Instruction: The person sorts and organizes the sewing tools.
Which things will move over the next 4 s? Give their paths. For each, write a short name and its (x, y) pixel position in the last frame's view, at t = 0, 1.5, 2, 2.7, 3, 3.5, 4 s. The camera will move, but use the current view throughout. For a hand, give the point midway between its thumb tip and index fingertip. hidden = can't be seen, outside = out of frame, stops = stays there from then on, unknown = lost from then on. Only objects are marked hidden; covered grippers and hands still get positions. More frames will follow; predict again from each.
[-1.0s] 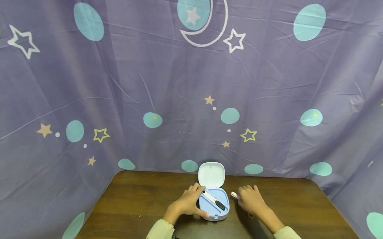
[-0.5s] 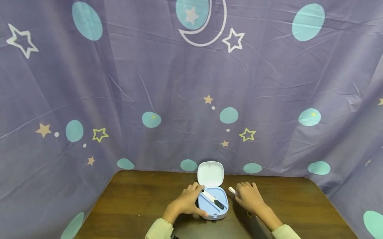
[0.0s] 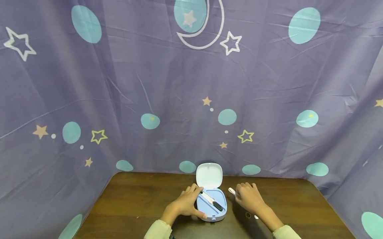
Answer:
small white stick-shaped sewing tool: (233, 192) (218, 188) (217, 187) (214, 189) stops
right hand: (234, 196) (219, 191) (218, 190) (214, 191) stops

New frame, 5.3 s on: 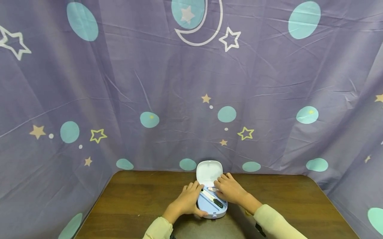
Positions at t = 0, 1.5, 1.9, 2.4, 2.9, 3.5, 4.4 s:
right hand: (213, 190) (217, 188) (226, 194) (235, 201) (241, 211) (243, 209) (240, 207)

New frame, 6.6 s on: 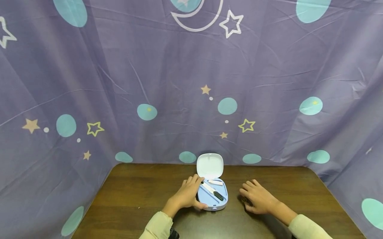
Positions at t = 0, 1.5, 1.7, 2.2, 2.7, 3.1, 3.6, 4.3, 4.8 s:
right hand: (240, 201) (240, 200) (240, 200) (239, 199) (240, 199) (240, 199) (239, 197) (231, 188) (224, 183)

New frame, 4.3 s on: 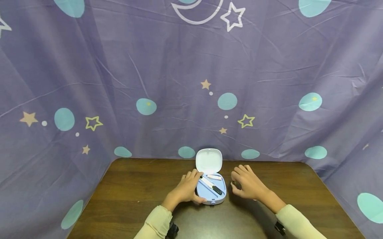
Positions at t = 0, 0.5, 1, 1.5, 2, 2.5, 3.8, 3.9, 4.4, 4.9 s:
brass ring thimble: (233, 183) (228, 178) (224, 178) (222, 181) (222, 182) (222, 183) (221, 184) stops
right hand: (230, 183) (223, 178) (219, 178) (217, 181) stops

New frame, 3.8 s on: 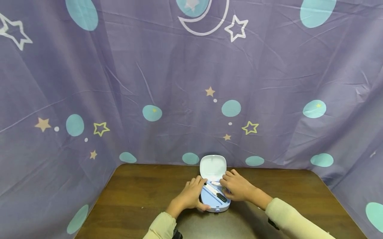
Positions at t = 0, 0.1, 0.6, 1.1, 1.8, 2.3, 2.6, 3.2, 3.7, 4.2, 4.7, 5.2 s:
right hand: (220, 189) (220, 189) (220, 190) (219, 190) (224, 188) (240, 194) (248, 197) (257, 205) (258, 206) (257, 206) (255, 206) (252, 204)

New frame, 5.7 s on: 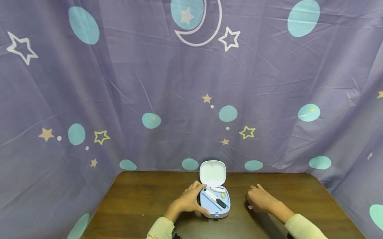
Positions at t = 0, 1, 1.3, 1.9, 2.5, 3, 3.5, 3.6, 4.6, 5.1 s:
silver needle threader: (251, 207) (247, 205) (244, 202) (235, 189) (223, 186) (214, 188) (210, 192) (210, 192) (207, 201) (207, 201)
right hand: (249, 208) (248, 207) (244, 204) (234, 190) (222, 186) (213, 190) (209, 194) (209, 194) (206, 203) (205, 202)

